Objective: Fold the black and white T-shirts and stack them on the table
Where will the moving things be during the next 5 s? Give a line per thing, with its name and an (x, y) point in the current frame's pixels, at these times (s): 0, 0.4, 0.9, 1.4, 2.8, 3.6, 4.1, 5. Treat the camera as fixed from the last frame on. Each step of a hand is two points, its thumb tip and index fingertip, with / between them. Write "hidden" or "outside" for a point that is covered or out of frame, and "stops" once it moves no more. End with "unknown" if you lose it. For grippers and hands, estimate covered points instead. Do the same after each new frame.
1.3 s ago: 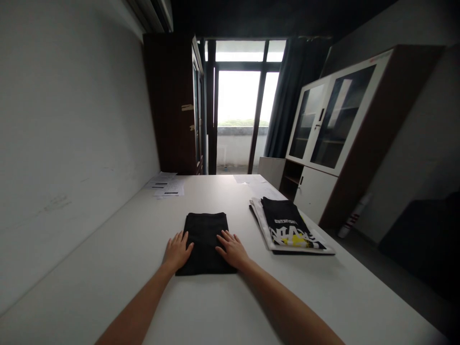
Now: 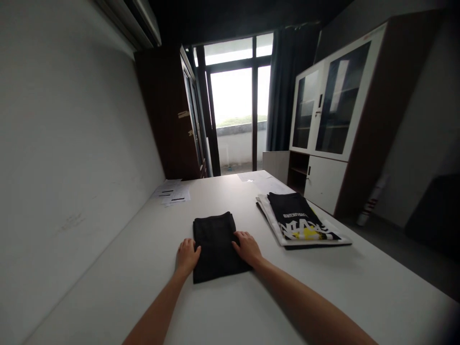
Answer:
plain black T-shirt: (217, 247) (217, 251) (221, 257) (230, 264) (226, 268) (222, 268) (225, 265) (245, 254)
right hand: (234, 242)/(233, 235) (233, 241)/(230, 231) (230, 244)/(226, 237) (225, 240)/(222, 245) (225, 252)/(225, 258) (222, 260)/(218, 255) (224, 252)/(216, 246) (238, 238)/(229, 233)

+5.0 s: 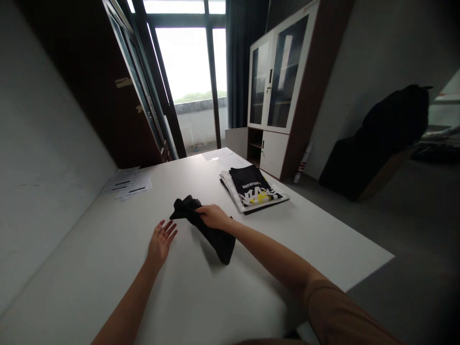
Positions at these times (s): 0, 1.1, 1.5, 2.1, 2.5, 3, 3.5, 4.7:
plain black T-shirt: (208, 228) (247, 180) (251, 182) stops
left hand: (162, 225)/(165, 221) (170, 226)/(171, 221) (171, 227)/(171, 221) (173, 227)/(173, 222) (174, 228)/(175, 222) (175, 228)/(177, 223) (176, 229)/(178, 224) (179, 231)/(176, 240)
right hand: (202, 215)/(193, 213) (254, 177)/(254, 172) (267, 180)/(267, 178) (238, 197)/(240, 190) (244, 193)/(245, 193) (242, 190)/(245, 182) (240, 188)/(245, 180) (216, 214)/(218, 217)

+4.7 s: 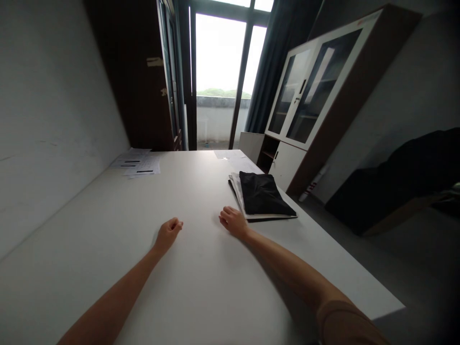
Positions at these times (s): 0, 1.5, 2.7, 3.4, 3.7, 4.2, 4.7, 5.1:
left hand: (182, 224)/(177, 231) (188, 227)/(188, 213) (188, 227)/(190, 214) (188, 227)/(190, 215) (188, 225)/(190, 216) (184, 220)/(181, 228) stops
right hand: (221, 215)/(222, 219) (201, 226)/(200, 211) (203, 223)/(200, 212) (203, 223)/(200, 212) (203, 223)/(200, 212) (205, 218)/(203, 213) (239, 189)/(246, 183) (247, 184)/(246, 183)

